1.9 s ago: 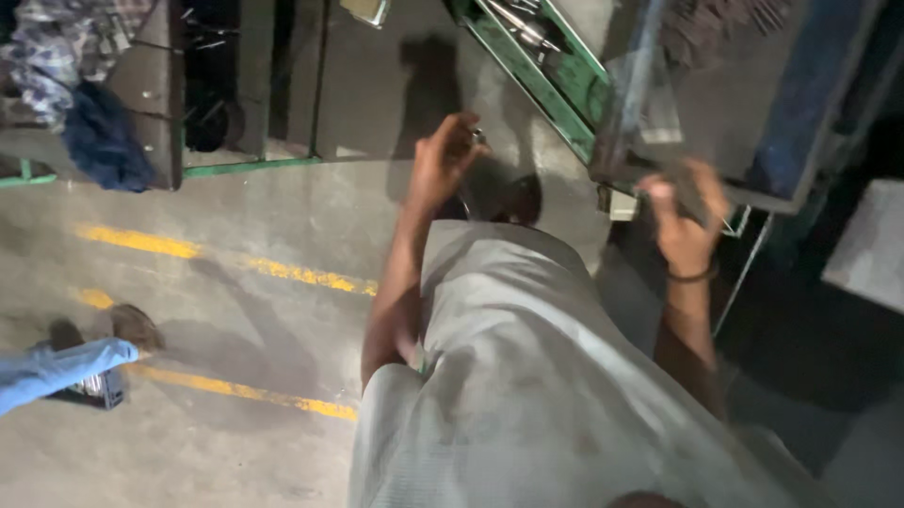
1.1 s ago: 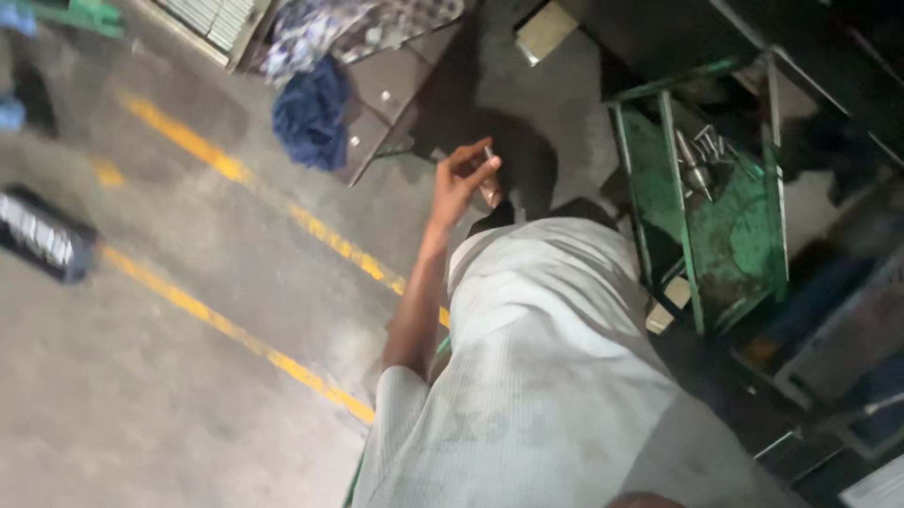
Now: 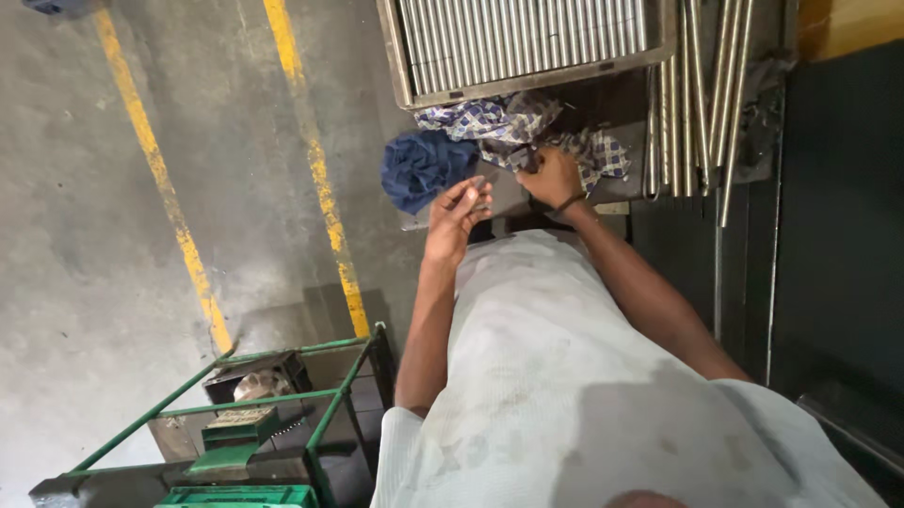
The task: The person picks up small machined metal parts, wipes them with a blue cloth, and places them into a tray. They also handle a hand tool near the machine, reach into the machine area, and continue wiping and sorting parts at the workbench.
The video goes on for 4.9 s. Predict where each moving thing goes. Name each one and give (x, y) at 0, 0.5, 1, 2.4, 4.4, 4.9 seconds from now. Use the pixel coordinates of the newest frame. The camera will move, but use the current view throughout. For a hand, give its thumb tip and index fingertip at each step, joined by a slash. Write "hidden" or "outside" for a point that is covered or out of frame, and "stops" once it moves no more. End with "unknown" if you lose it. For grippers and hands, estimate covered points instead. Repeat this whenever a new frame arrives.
small metal gauge block: (533, 159) (486, 180) (472, 176) (504, 171) (525, 160) (525, 160)
left hand: (471, 187)/(482, 175) (477, 177)/(484, 164) (455, 184)/(467, 170) (455, 183)/(467, 172) (481, 177)/(478, 172) (502, 217)/(498, 221)
right hand: (510, 168)/(531, 160) (497, 190)/(500, 189) (479, 183)/(486, 188) (512, 170)/(513, 176) unknown

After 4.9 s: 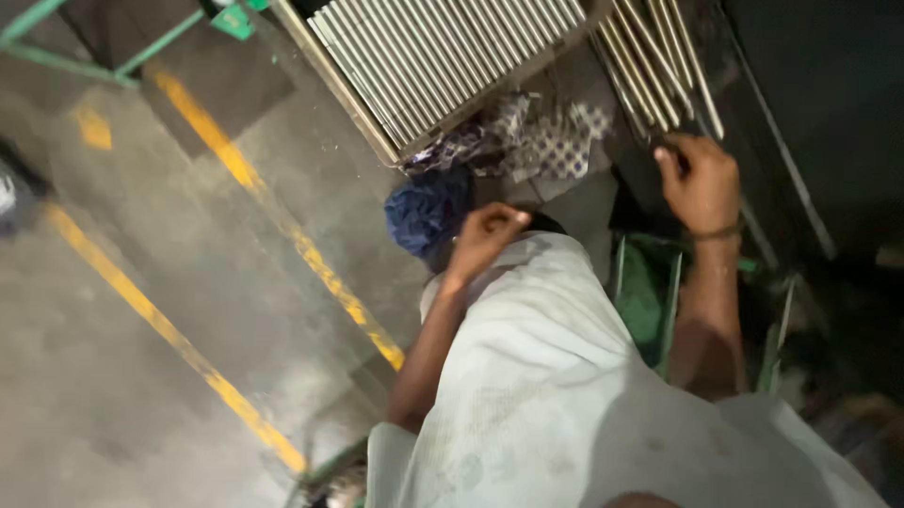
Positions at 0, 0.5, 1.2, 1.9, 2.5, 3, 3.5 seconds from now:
left hand: (521, 221)/(518, 226) (642, 462)/(641, 450) outside outside outside outside outside
right hand: (661, 150)/(670, 139) outside outside unknown

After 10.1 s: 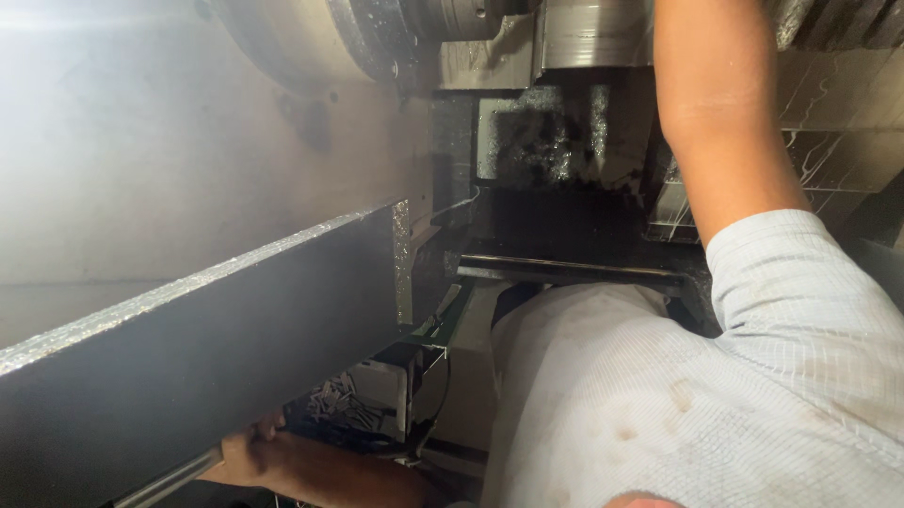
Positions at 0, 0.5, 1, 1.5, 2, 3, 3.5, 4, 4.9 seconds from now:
sliding machine door with window and handle: (198, 360) (198, 352) (201, 320) (208, 284) (231, 221) (404, 408) (514, 437) (421, 406) hidden
left hand: (233, 412)/(183, 398) (231, 402)/(197, 395) (238, 399)/(207, 405) (238, 393)/(217, 395) (198, 368)/(196, 368) (644, 408)/(644, 411) (792, 445)/(802, 425) (646, 410)/(622, 395) outside

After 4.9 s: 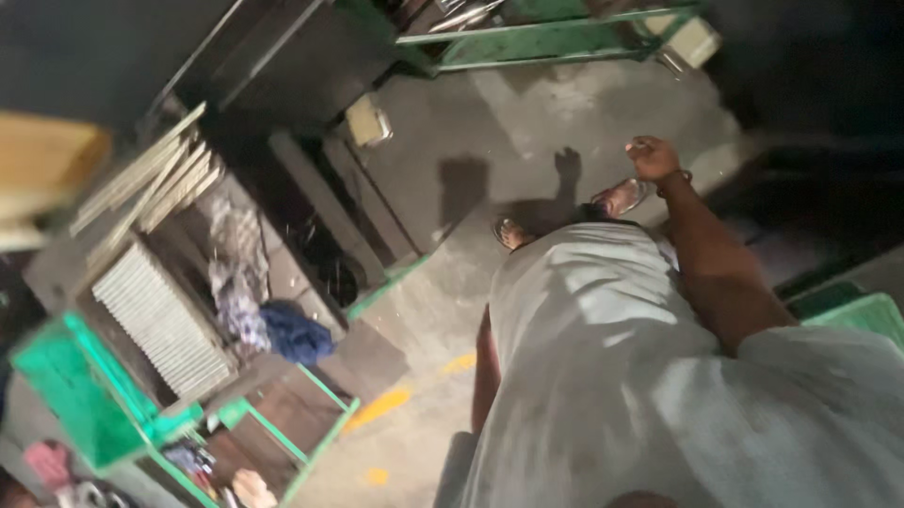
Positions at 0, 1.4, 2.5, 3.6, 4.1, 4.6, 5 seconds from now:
dark blue cloth: (297, 333) (256, 331) (310, 233) (300, 229) (269, 272) (262, 330) (203, 301)
left hand: (520, 303)/(509, 301) (252, 333)/(251, 337) (304, 308)/(214, 244) (280, 239)/(280, 229) (274, 270)/(275, 276) (261, 334)/(272, 323) (211, 309)/(168, 360)
right hand: (607, 131)/(618, 121) (357, 142)/(356, 139) (348, 221)/(335, 224) (338, 249)/(308, 236) (277, 282)/(287, 280) (282, 318)/(286, 307) (243, 273)/(240, 271)

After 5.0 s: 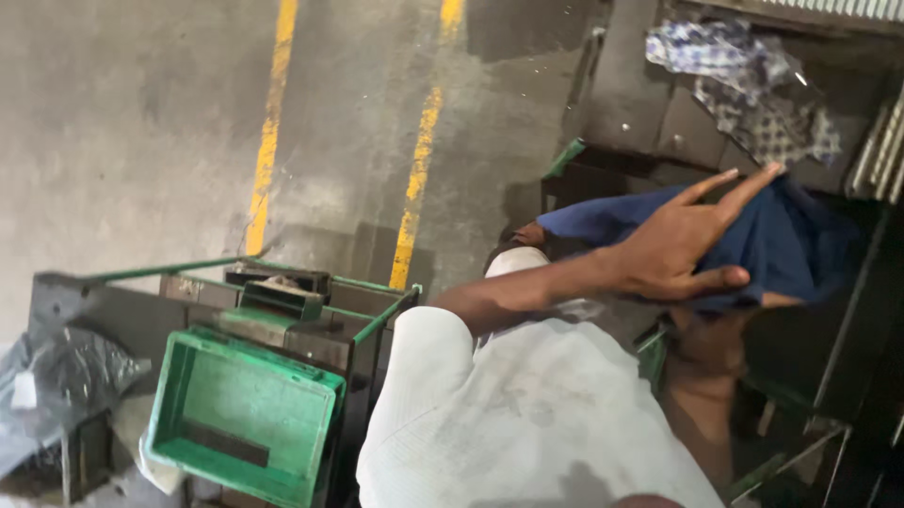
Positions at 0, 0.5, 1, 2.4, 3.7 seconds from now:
dark blue cloth: (756, 243) (722, 263) (713, 276) (697, 252) (654, 219)
left hand: (741, 283)/(760, 170) (753, 278)/(788, 243) (718, 248)/(737, 223) (680, 257)/(699, 236) (662, 178)/(645, 210)
right hand: (726, 261)/(730, 238) (747, 304)/(739, 237) (700, 255)/(702, 231) (663, 283)/(695, 248) (635, 225)/(630, 236)

